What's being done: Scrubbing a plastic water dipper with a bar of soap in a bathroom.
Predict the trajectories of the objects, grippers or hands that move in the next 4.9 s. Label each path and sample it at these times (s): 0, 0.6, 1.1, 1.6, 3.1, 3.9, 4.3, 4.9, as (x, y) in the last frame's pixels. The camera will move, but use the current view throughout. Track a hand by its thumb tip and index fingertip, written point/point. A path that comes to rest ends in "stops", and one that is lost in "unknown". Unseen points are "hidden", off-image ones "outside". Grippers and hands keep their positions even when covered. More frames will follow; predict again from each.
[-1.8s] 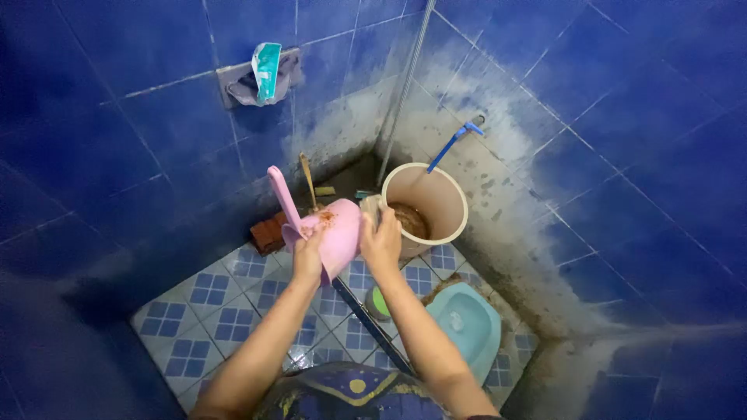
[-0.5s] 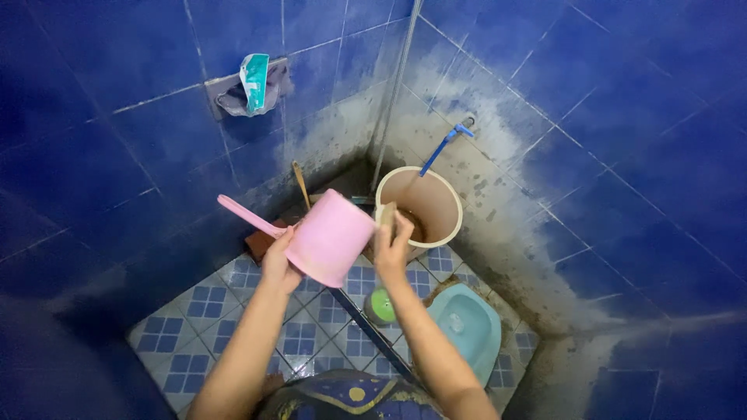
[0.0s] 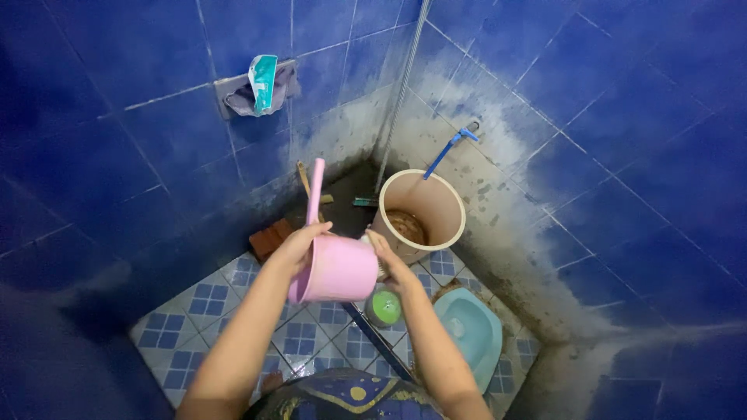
pink plastic water dipper: (336, 268) (341, 244) (335, 259) (339, 261) (334, 271) (333, 281) (334, 285) (332, 275)
small wooden scrub brush: (375, 253) (383, 248) (343, 224) (355, 219) (353, 231) (339, 241) (336, 242) (363, 254)
left hand: (329, 224)/(335, 234) (337, 242)/(335, 238) (320, 234)/(314, 248) (321, 231)/(315, 244) (319, 232)/(315, 245) (315, 230)/(323, 228) (317, 231)/(322, 231) (298, 230)/(301, 236)
right hand: (375, 245)/(366, 229) (393, 235)/(391, 224) (340, 232)/(349, 212) (352, 222)/(357, 206) (347, 236)/(354, 218) (337, 257)/(340, 229) (337, 260)/(336, 232) (368, 242)/(359, 236)

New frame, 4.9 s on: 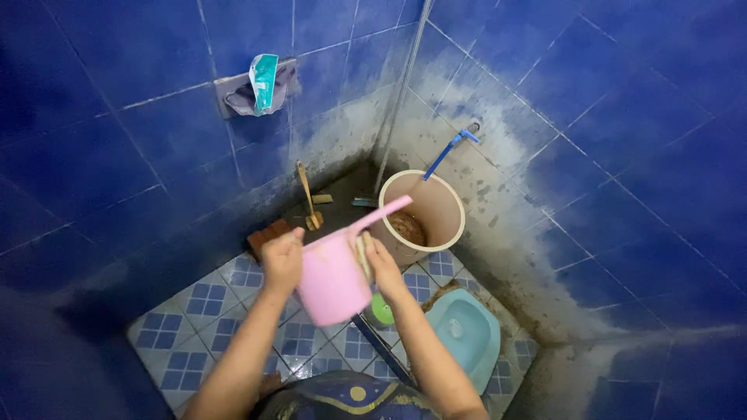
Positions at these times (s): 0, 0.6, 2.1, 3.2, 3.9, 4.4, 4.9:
pink plastic water dipper: (331, 279) (326, 250) (326, 232) (313, 241) (312, 242) (297, 237) (271, 230)
small wooden scrub brush: (363, 257) (373, 248) (337, 245) (346, 220) (334, 236) (380, 228) (367, 230)
left hand: (297, 233)/(301, 239) (350, 284)/(332, 285) (326, 273)/(330, 252) (319, 273)/(328, 269) (319, 274)/(330, 261) (288, 267)/(291, 250) (270, 259)/(273, 238)
right hand: (368, 245)/(358, 238) (368, 222)/(363, 218) (329, 259)/(330, 236) (346, 232)/(350, 212) (335, 260)/(333, 227) (392, 214)/(369, 210) (364, 221)/(364, 211)

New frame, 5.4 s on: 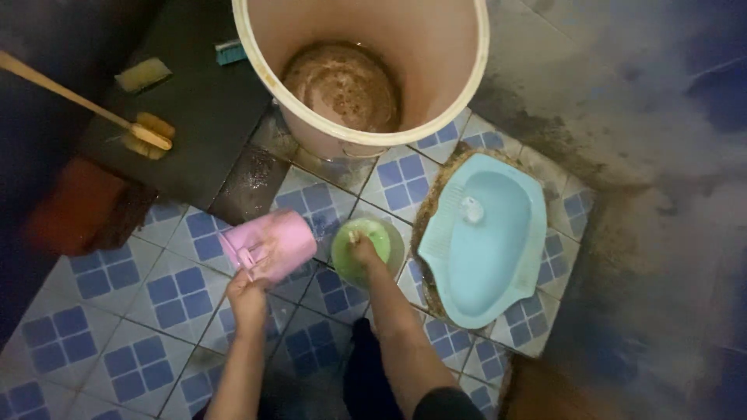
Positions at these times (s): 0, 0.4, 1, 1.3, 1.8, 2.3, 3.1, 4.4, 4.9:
pink plastic water dipper: (271, 246) (273, 240) (298, 252) (298, 257) (295, 252) (300, 236) (300, 237) (316, 238) (291, 251)
small wooden scrub brush: (355, 240) (370, 253) (334, 227) (321, 241) (317, 237) (288, 259) (300, 257) (301, 264) (316, 255)
left hand: (266, 279)/(264, 261) (264, 277)/(251, 252) (296, 290)/(304, 272) (296, 287)/(297, 265) (297, 276)/(300, 260) (295, 274)/(293, 251) (306, 270)/(304, 241) (312, 272)/(312, 247) (315, 273)/(313, 242)
right hand: (348, 237)/(353, 228) (367, 241)/(360, 233) (330, 229)/(335, 208) (321, 252)/(321, 223) (314, 246)/(320, 219) (291, 272)/(288, 244) (297, 271)/(296, 256) (296, 281)/(291, 261) (312, 266)/(309, 245)

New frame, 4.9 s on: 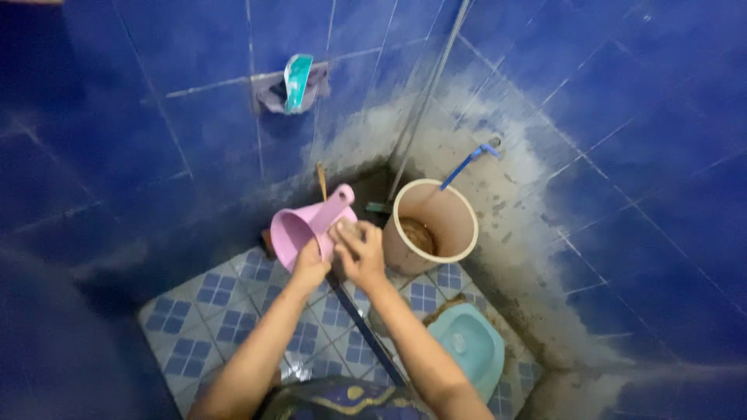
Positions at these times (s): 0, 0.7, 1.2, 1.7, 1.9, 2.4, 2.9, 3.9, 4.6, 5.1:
pink plastic water dipper: (314, 231) (321, 221) (328, 237) (345, 273) (342, 278) (339, 279) (334, 274) (338, 253) (318, 243) (320, 248)
small wooden scrub brush: (343, 236) (339, 245) (340, 240) (358, 223) (356, 225) (369, 219) (359, 228) (357, 215) (344, 233) (343, 227)
left hand: (334, 255)/(336, 225) (329, 255)/(335, 222) (331, 266)/(339, 237) (329, 262)/(341, 252) (340, 240)/(329, 248) (338, 237)/(325, 247) (331, 231)/(319, 240) (335, 215)/(325, 222) (322, 207)/(310, 221) (314, 211)/(301, 225)
right hand: (337, 246)/(338, 226) (328, 261)/(332, 240) (339, 255)/(329, 238) (351, 237)/(349, 219) (347, 241)/(347, 222) (362, 232)/(361, 213) (351, 243)/(345, 227) (350, 227)/(354, 205) (343, 243)/(343, 221) (340, 247)/(340, 225)

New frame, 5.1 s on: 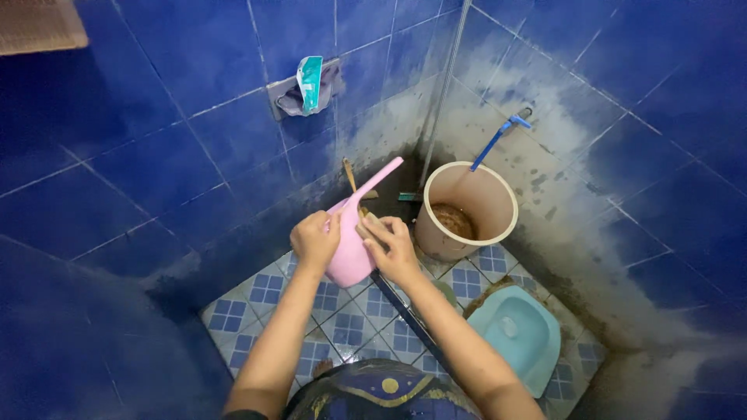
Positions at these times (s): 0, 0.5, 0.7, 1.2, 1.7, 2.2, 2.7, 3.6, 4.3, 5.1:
pink plastic water dipper: (348, 247) (361, 259) (359, 261) (357, 262) (356, 258) (358, 259) (364, 262) (343, 253) (355, 245) (365, 245)
small wooden scrub brush: (368, 224) (384, 200) (375, 214) (391, 246) (392, 243) (380, 233) (386, 202) (375, 246) (396, 227) (381, 219)
left hand: (338, 212)/(327, 226) (349, 219)/(338, 236) (349, 218)/(341, 232) (349, 226)/(337, 236) (346, 221)/(335, 232) (347, 220)/(336, 231) (351, 225)/(341, 237) (325, 215)/(320, 228) (331, 213)/(326, 228) (349, 225)/(347, 237)
right hand: (367, 244)/(364, 222) (377, 214)/(371, 194) (366, 230)/(362, 208) (392, 261)/(373, 225) (396, 254)/(375, 205) (379, 245)/(378, 218) (381, 218)/(390, 209) (371, 262)/(382, 237) (387, 234)/(399, 211) (370, 228)/(389, 196)

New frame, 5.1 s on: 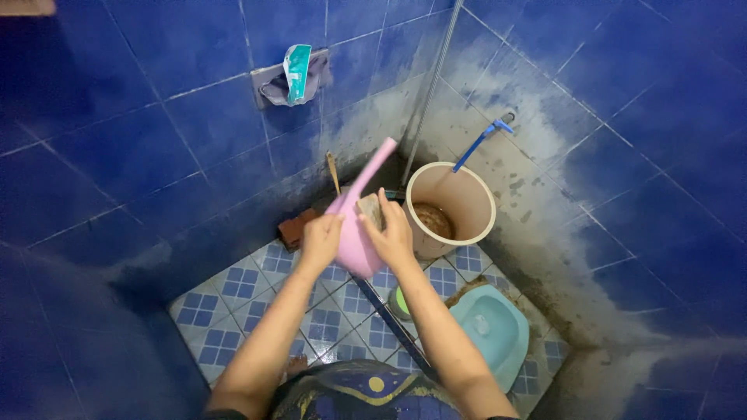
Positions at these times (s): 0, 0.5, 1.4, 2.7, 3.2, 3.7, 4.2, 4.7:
pink plastic water dipper: (354, 237) (357, 231) (368, 244) (355, 246) (347, 250) (355, 220) (353, 222) (345, 230)
small wooden scrub brush: (371, 211) (354, 235) (344, 238) (395, 242) (392, 238) (404, 204) (349, 226) (390, 219)
left hand: (338, 216)/(336, 228) (330, 217)/(338, 227) (335, 236)/(343, 241) (336, 239)/(344, 239) (320, 242)/(340, 228) (353, 245)/(352, 228) (352, 252)/(353, 238) (326, 228)/(337, 224)
right hand: (361, 219)/(380, 189) (348, 245)/(359, 218) (341, 250)/(350, 221) (395, 226)/(387, 224) (391, 225)/(385, 213) (393, 208)/(408, 187) (343, 238)/(355, 214) (379, 224)/(400, 201)

